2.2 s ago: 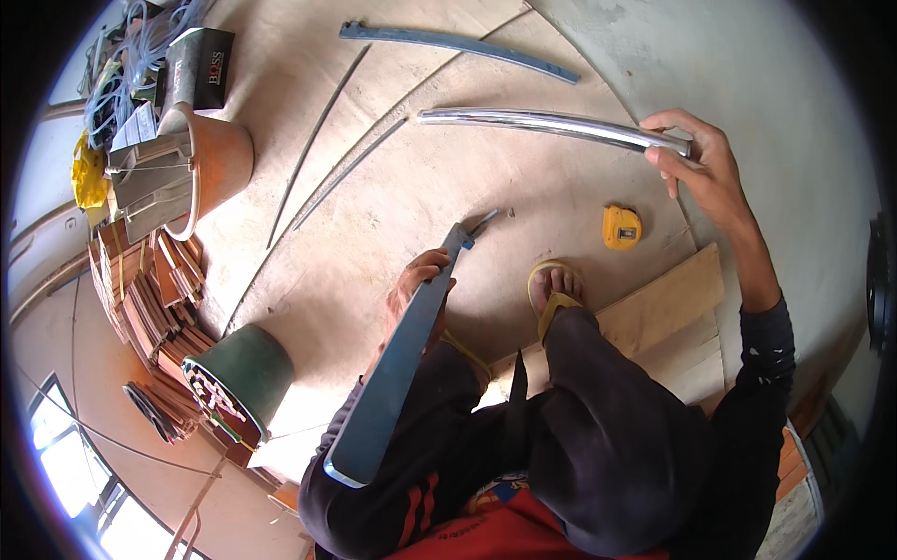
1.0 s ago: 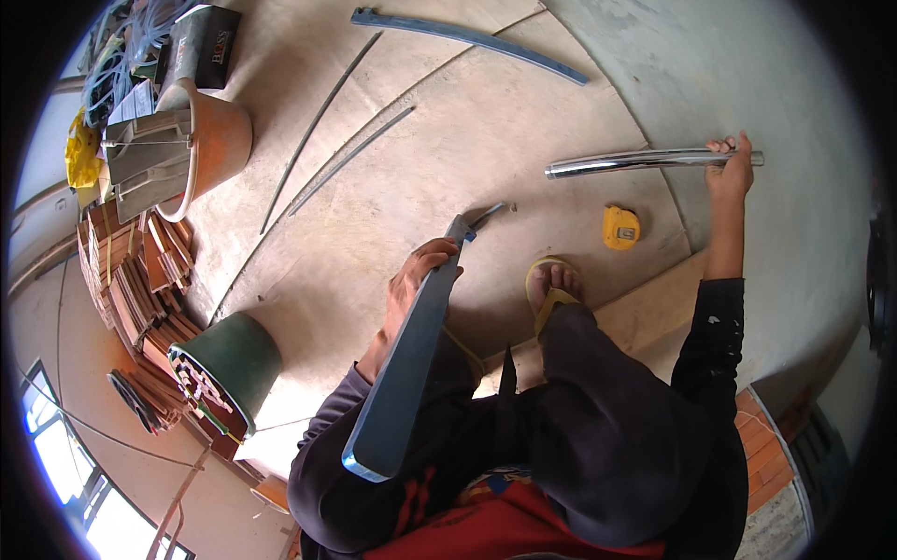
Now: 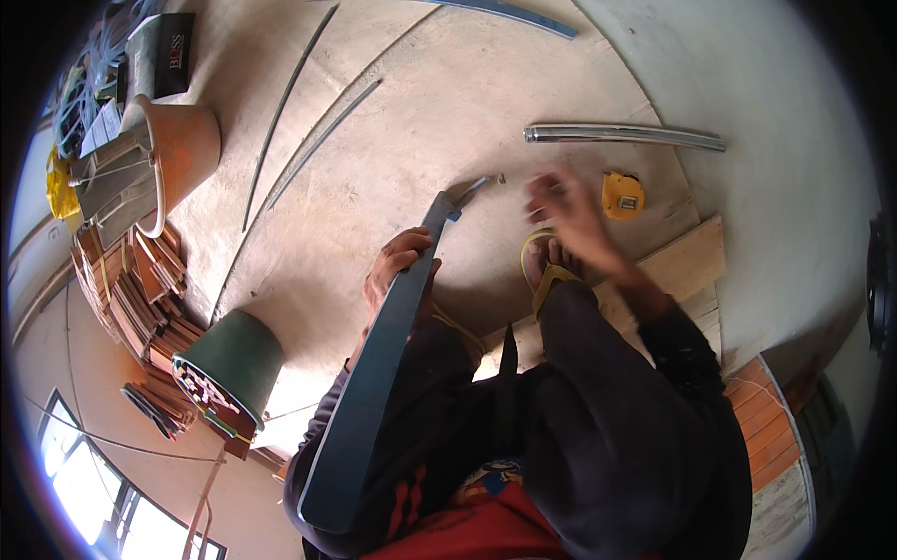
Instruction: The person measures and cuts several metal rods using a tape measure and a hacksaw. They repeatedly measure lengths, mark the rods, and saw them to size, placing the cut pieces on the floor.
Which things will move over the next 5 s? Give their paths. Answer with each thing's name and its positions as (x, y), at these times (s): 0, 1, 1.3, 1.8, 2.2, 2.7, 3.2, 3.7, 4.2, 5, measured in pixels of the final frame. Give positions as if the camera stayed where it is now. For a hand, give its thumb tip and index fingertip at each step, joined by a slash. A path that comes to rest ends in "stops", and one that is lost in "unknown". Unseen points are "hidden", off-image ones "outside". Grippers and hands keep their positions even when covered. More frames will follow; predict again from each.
blue rebar bending wrench with white label: (388, 336) (384, 340) (388, 342) (437, 360) (407, 355) (379, 349) (301, 317) (292, 104) (305, 122) (300, 125)
blue-gray rebar bending wrench: (491, 6) (491, 6) (491, 6) (491, 6) (491, 6) (491, 6) (491, 6) (491, 6) (491, 6) outside
thin steel rod: (469, 189) (464, 195) (465, 195) (369, 335) (368, 338) (461, 196) (411, 273) (407, 277) (418, 264) (416, 258)
left hand: (437, 259)/(414, 257) (435, 263)/(414, 262) (430, 268)/(411, 258) (453, 291)/(444, 284) (440, 282)/(423, 282) (424, 275)/(399, 276) (335, 253)/(310, 251) (302, 137)/(279, 114) (307, 145)/(295, 121) (500, 34)/(515, 17)
right hand: (537, 181)/(534, 178) (464, 206)/(471, 184) (463, 205)/(471, 187) (466, 205)/(475, 186) (461, 202)/(474, 187) (458, 200)/(470, 183) (464, 202)/(480, 186) (463, 196)/(478, 183) (464, 201)/(478, 188) (467, 203)/(481, 186)

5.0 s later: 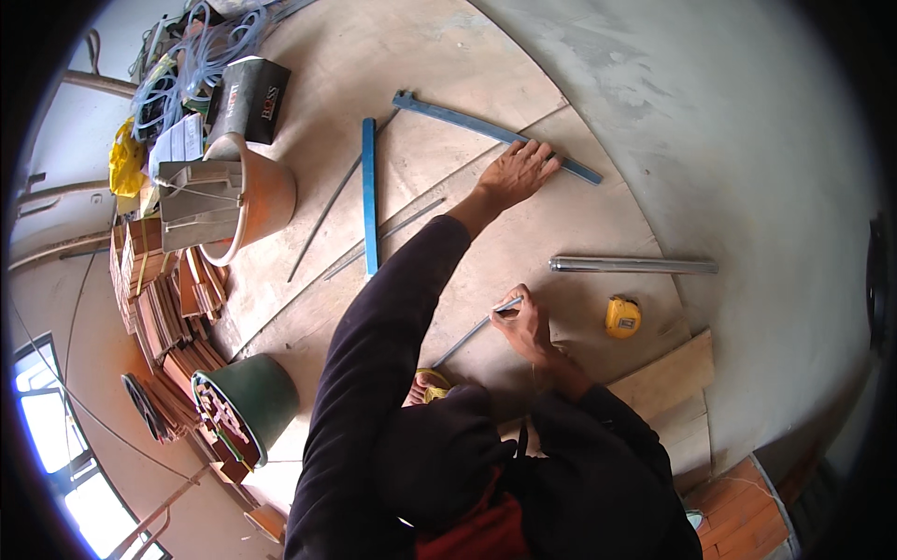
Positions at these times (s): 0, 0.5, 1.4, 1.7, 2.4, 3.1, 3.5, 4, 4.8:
blue-gray rebar bending wrench: (498, 133) (479, 167) (309, 421) (317, 418) (346, 411) (418, 413) (449, 416) (444, 407) (441, 406)
thin steel rod: (448, 353) (442, 360) (440, 360) (442, 361) (457, 345) (502, 308) (454, 353) (442, 359) (442, 359)
left hand: (538, 173)/(552, 157) (504, 177)/(522, 163) (335, 362)/(371, 344) (346, 359)/(382, 340) (373, 384)/(405, 353) (454, 436)/(452, 384) (465, 471)/(459, 421) (464, 462)/(456, 420) (454, 466)/(448, 428)
right hand: (492, 314)/(505, 302) (497, 309)/(511, 300) (497, 310)/(511, 300) (497, 310)/(512, 300) (501, 308)/(513, 297) (497, 310)/(508, 298) (499, 311)/(507, 302) (689, 255)/(697, 241) (723, 284)/(728, 275)

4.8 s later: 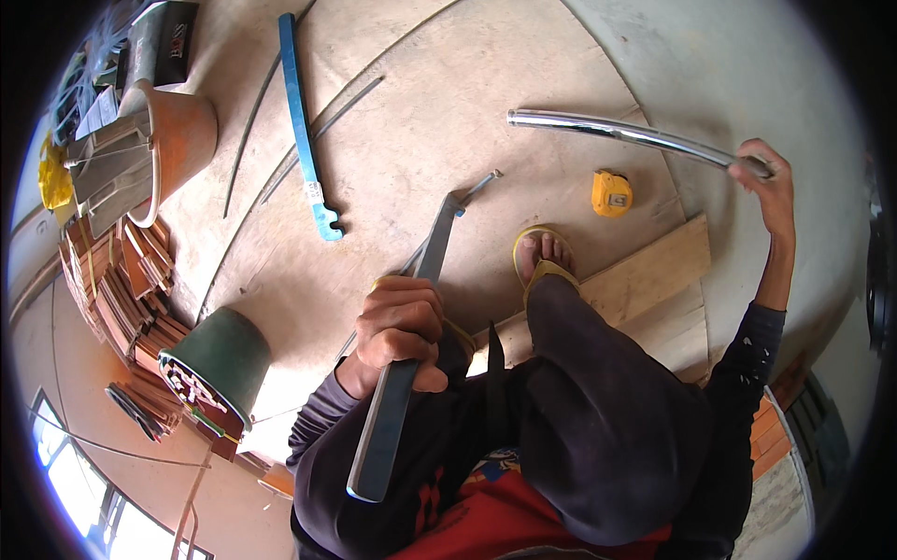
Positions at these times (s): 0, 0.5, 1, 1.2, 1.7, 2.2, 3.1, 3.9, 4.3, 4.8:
chrome metal pipe: (642, 136) (648, 105) (608, 122) (585, 129) (556, 125) (560, 121) (561, 128) (545, 113) stops
blue-gray rebar bending wrench: (413, 319) (418, 326) (413, 337) (415, 334) (401, 332) (396, 317) (422, 298) (447, 288) (479, 293) (490, 293)
left hand: (446, 399)/(428, 348) (446, 392)/(434, 343) (452, 392)/(436, 346) (455, 392)/(440, 345) (456, 483)/(452, 421) (377, 520)/(408, 454) (478, 443)/(464, 363) (490, 380)/(491, 400) (530, 431)/(524, 435) (521, 430)/(511, 426)
right hand: (728, 165)/(733, 158) (750, 77)/(740, 89) (695, 57)/(692, 75) (662, 57)/(660, 74) (674, 53)/(626, 43) (705, 34)/(665, 37) (648, 21)/(638, 25) (637, 25)/(634, 18) (646, 31)/(641, 22) (656, 37)/(641, 24)

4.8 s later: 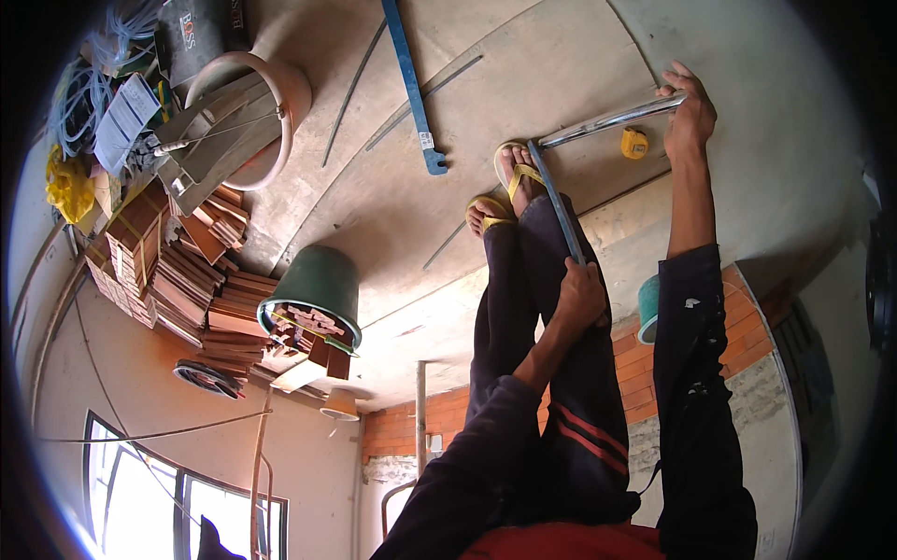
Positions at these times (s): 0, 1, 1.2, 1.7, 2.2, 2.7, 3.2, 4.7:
chrome metal pipe: (611, 120) (602, 142) (600, 159) (604, 153) (595, 146) (587, 150) (583, 145) (582, 142)
left hand: (588, 297)/(581, 295) (573, 306)/(564, 300) (566, 304)/(556, 299) (578, 291)/(566, 286) (595, 288)/(587, 284) (612, 285)/(603, 279) (615, 271)/(603, 262) (607, 249)/(621, 271)
right hand: (678, 83)/(670, 64) (669, 120)/(654, 105) (661, 152)/(648, 132) (648, 141)/(643, 134) (633, 130)/(656, 140) (628, 142)/(641, 153) (624, 138)/(641, 149) (626, 139)/(659, 142)

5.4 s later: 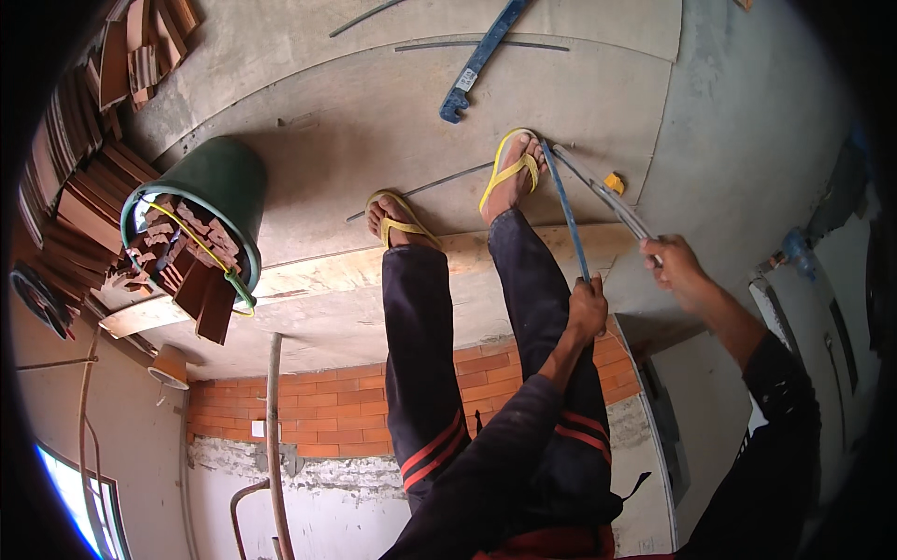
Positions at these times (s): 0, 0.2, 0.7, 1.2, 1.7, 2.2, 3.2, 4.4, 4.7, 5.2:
chrome metal pipe: (605, 199) (605, 201) (621, 196) (595, 198) (576, 208) (566, 211) (550, 211) (558, 209) (554, 209) (570, 206)
blue-gray rebar bending wrench: (569, 214) (568, 216) (568, 212) (566, 216) (554, 187) (545, 169) (556, 228) (581, 250) (581, 238) (591, 242)
left hand: (597, 271)/(595, 290) (596, 274)/(593, 290) (600, 271)/(601, 290) (596, 289)/(593, 295) (607, 302)/(597, 298) (596, 299)/(586, 298) (572, 282)/(564, 287) (560, 236)/(553, 249) (557, 244)/(542, 248) (565, 246)/(565, 224)
right hand: (643, 236)/(647, 248) (637, 246)/(640, 260) (649, 229)/(648, 241) (614, 255)/(614, 257) (569, 262)/(572, 266) (547, 261)/(550, 269) (524, 266)/(529, 271) (559, 303)/(575, 270) (560, 293)/(582, 273) (568, 293)/(595, 271)

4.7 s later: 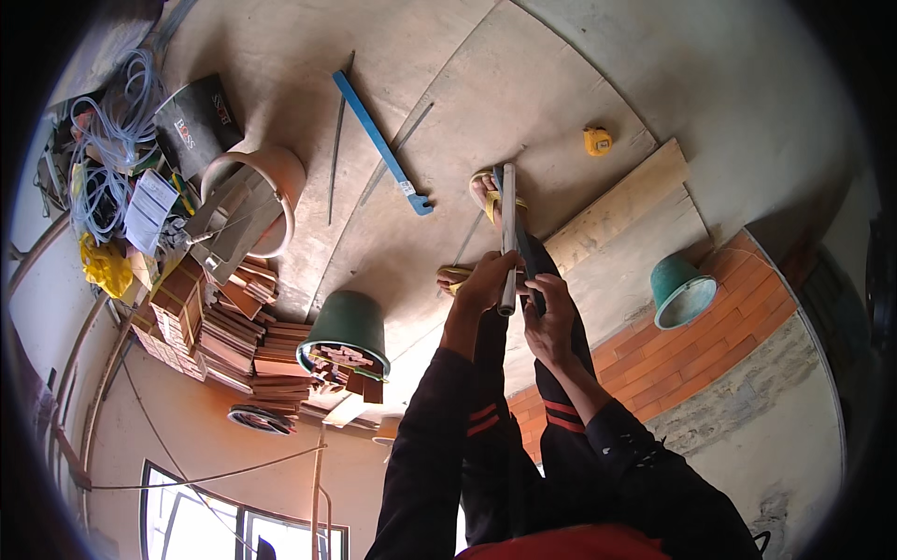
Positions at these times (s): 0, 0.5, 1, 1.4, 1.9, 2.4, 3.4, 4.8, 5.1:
chrome metal pipe: (509, 235) (509, 230) (510, 230) (501, 235) (504, 234) (511, 221) (508, 222) (529, 218) (547, 225)
blue-gray rebar bending wrench: (526, 252) (528, 253) (524, 247) (523, 248) (532, 252) (541, 229) (552, 223) (539, 247) (533, 205)
left hand: (521, 263)/(523, 267) (521, 265)/(517, 244) (526, 290)/(517, 288) (504, 272)/(495, 273) (507, 285)/(496, 285) (530, 297)/(513, 293) (478, 264)/(469, 269) (518, 259)/(511, 258) (564, 270)/(550, 242)
right hand: (534, 303)/(534, 282) (534, 302)/(536, 279) (533, 287)/(542, 275) (551, 274)/(559, 255) (552, 301)/(589, 292) (614, 303)/(604, 293) (643, 297)/(620, 290) (545, 293)/(555, 271) (534, 284)/(552, 257)

